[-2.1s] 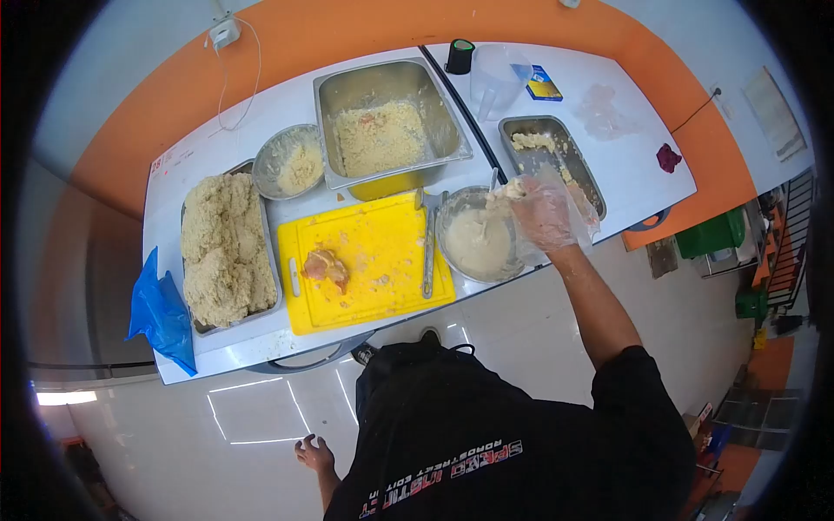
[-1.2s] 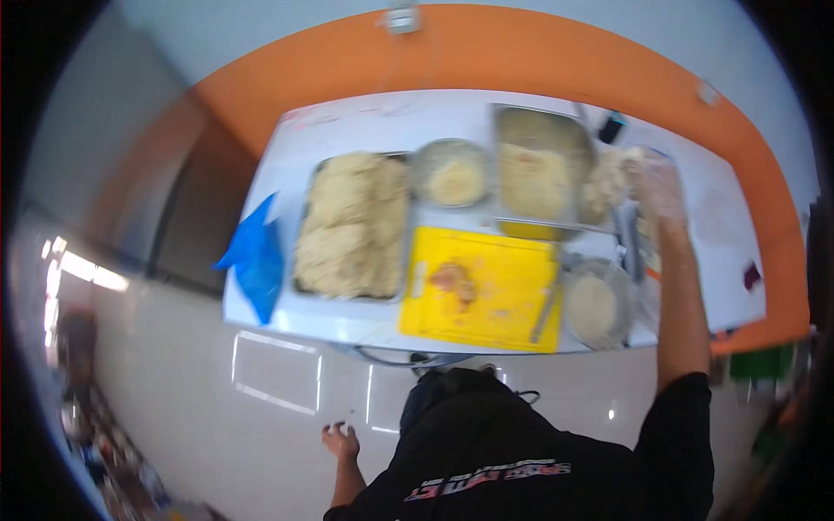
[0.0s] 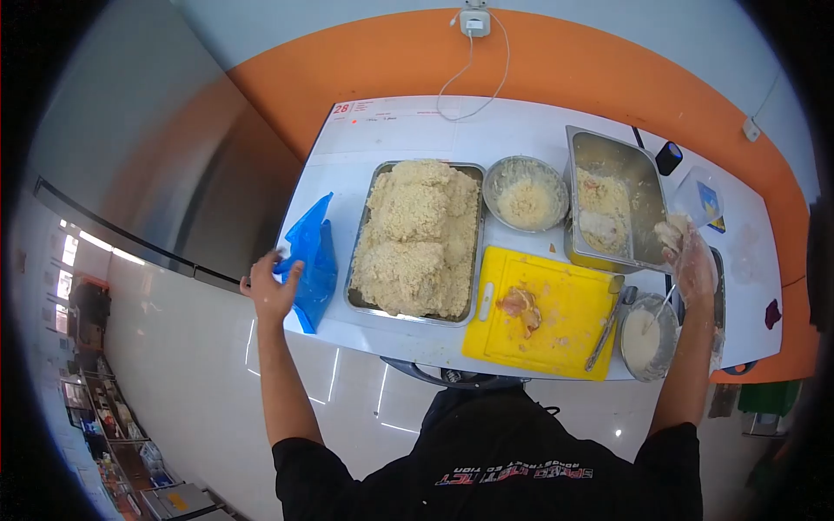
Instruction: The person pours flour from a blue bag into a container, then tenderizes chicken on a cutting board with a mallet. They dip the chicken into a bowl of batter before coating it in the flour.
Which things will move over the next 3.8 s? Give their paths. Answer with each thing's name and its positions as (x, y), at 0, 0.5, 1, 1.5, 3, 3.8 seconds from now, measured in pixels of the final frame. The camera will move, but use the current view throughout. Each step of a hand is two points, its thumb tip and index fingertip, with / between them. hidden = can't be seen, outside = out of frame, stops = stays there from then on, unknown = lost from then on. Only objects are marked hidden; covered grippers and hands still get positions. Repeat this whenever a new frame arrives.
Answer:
blue plastic flour bag: (309, 264) (278, 262) (296, 173) (650, 139) (667, 184) (654, 167)
left hand: (287, 259)/(278, 248) (220, 273)/(222, 267) (106, 92)/(115, 80) unknown
right hand: (691, 221)/(677, 216) (691, 237)/(678, 229) (676, 253)/(663, 240) (652, 206)/(638, 195) (699, 201)/(679, 180) (704, 172)/(713, 155)

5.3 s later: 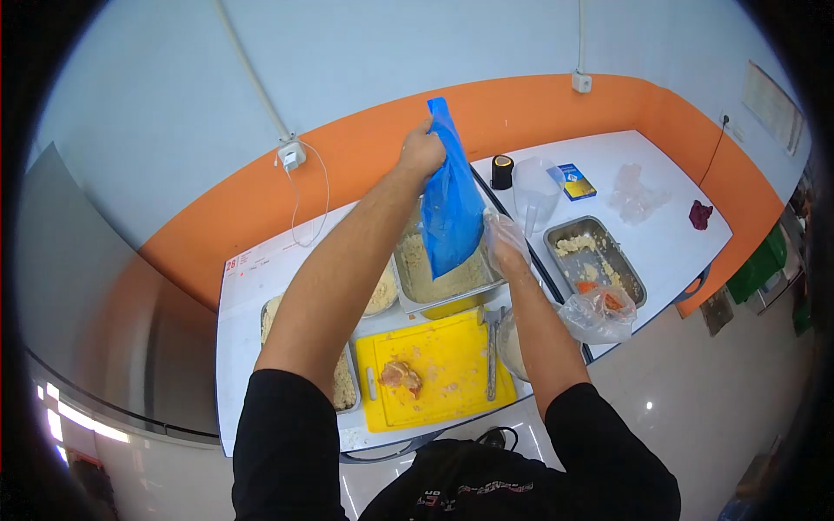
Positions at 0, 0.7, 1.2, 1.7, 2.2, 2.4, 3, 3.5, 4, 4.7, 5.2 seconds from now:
blue plastic flour bag: (451, 198) (434, 154) (419, 181) (494, 142) (616, 187) (622, 216) (626, 232) (616, 224) stops
left hand: (439, 131)/(432, 114) (394, 94)/(386, 94) (372, 114)/(374, 115) (488, 68)/(481, 69) (625, 132)/(620, 124) (638, 164)/(631, 152) (639, 190)/(629, 173) (601, 155)/(601, 138) (304, 460)/(305, 458) outside outside
right hand: (489, 213)/(489, 219) (522, 215)/(502, 212) (531, 218)/(513, 217) (523, 260)/(502, 257) (521, 273)/(502, 271) (518, 285)/(504, 289) (496, 308)/(486, 312) (507, 268)/(487, 263) (433, 279)/(434, 262) (455, 284)/(450, 279) (445, 273)/(442, 259)

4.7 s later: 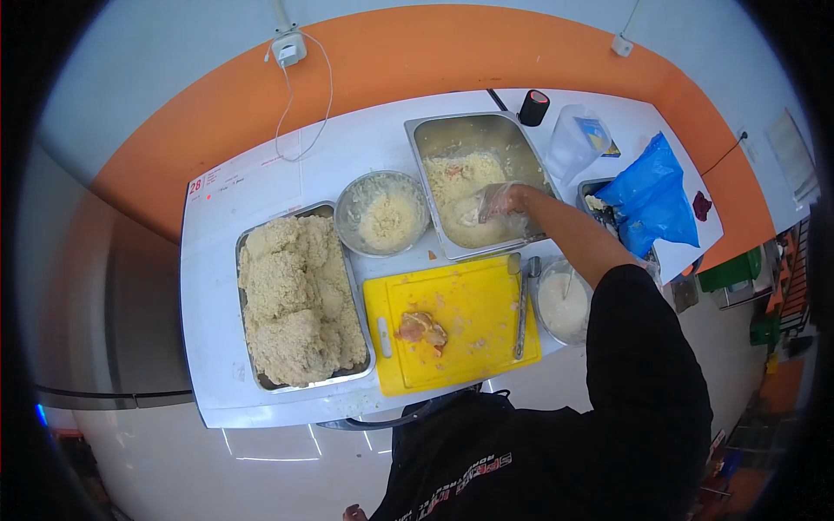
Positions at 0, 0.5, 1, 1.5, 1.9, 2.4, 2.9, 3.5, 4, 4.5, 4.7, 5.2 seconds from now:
batter-coated chicken piece: (472, 212) (476, 206) (474, 226) (483, 213) (467, 227) (479, 224) (474, 218) (470, 218) (490, 211) (476, 194) (465, 222) (480, 215)
left hand: (360, 501)/(356, 496) (361, 492)/(359, 491) (361, 488)/(356, 485) (374, 494)/(363, 489) (369, 489)/(363, 486) (377, 498)/(377, 499) (384, 502)/(383, 502) (376, 495)/(376, 494) (380, 495)/(380, 494) (375, 494)/(375, 492) stops
right hand: (488, 225)/(478, 216) (487, 213)/(481, 194) (461, 237)/(459, 236) (482, 209)/(486, 213) (449, 249)/(446, 238) (466, 222)/(476, 196) (455, 229)/(465, 223) (460, 227)/(454, 211) (496, 212)/(491, 211) (482, 197)/(474, 176) (466, 243)/(458, 218) (467, 225)/(464, 223)

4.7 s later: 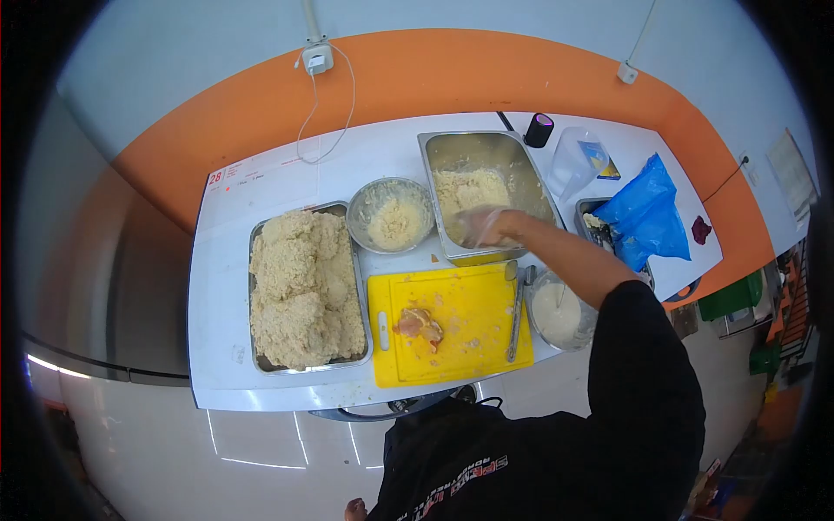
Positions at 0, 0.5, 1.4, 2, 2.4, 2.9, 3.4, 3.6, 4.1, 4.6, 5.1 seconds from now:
batter-coated chicken piece: (467, 227) (481, 223) (479, 222) (484, 215) (476, 220) (481, 220) (486, 218) (480, 194) (477, 188) (421, 178) (280, 315)
left hand: (357, 492)/(356, 490) (360, 488)/(357, 487) (364, 502)/(361, 501) (368, 503)/(368, 502) (360, 495)/(360, 494) (366, 494)/(365, 493) (366, 495)/(363, 497) (355, 491)/(355, 491) (356, 489)/(356, 488) (321, 469)/(319, 466) (250, 364)/(240, 350)
right hand: (466, 245)/(461, 224) (469, 231)/(466, 230) (463, 220)/(468, 209) (473, 194)/(471, 203) (475, 212)/(471, 211) (474, 217)/(473, 211) (497, 203)/(493, 193) (492, 183)/(484, 169) (490, 175)/(482, 163) (420, 160)/(419, 143) (285, 300)/(289, 294)

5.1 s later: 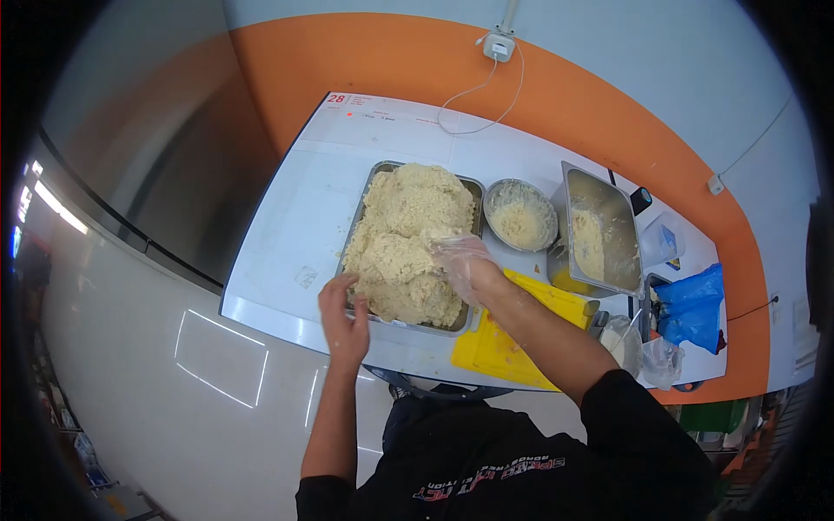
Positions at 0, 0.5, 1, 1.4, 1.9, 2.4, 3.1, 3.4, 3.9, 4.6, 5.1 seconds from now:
batter-coated chicken piece: (403, 258) (418, 258) (413, 261) (411, 261) (418, 265) stops
left hand: (359, 294)/(355, 275) (382, 273)/(381, 249) (398, 270)/(392, 241) (398, 274)/(398, 243) (439, 237)/(442, 217) (603, 270)/(612, 248) (640, 255)/(641, 241) (624, 256)/(633, 229) (607, 308)/(606, 292) (718, 295)/(723, 279) (703, 308)/(709, 295)
right hand: (432, 246)/(432, 242) (461, 241)/(467, 239) (433, 269)/(442, 247) (437, 269)/(444, 240) (595, 212)/(583, 205) (665, 258)/(647, 247) (696, 346)/(683, 333) (665, 347)/(651, 335) (677, 304)/(659, 296) (732, 400)/(725, 381) (727, 396)/(720, 382)

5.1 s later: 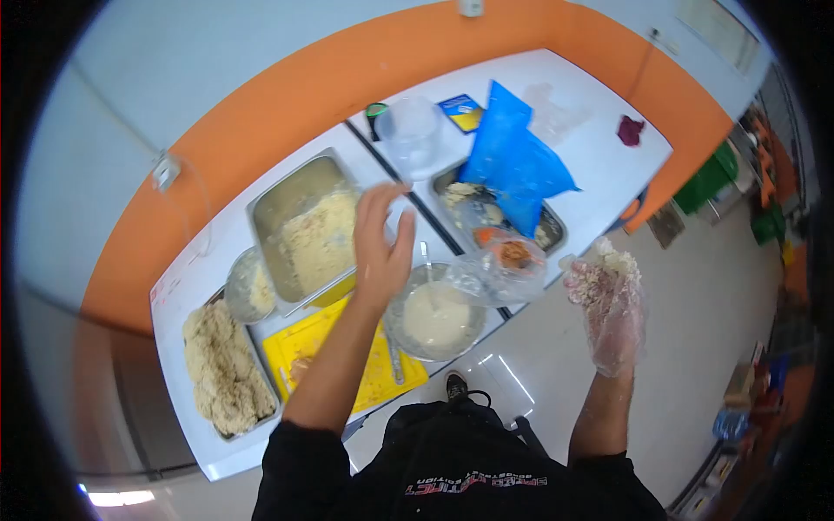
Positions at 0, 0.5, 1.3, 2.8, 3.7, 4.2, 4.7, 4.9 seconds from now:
left hand: (410, 212)/(404, 186) (306, 399)/(291, 385) (303, 392)/(286, 380) (304, 393)/(286, 382) (301, 394)/(282, 385) (305, 458)/(288, 452) outside outside
right hand: (626, 265)/(599, 245) (343, 235)/(349, 229) (298, 248)/(303, 243) (325, 204)/(324, 199) (299, 224)/(301, 231) (293, 200)/(290, 208) (290, 191)/(282, 195) (261, 212)/(261, 219)

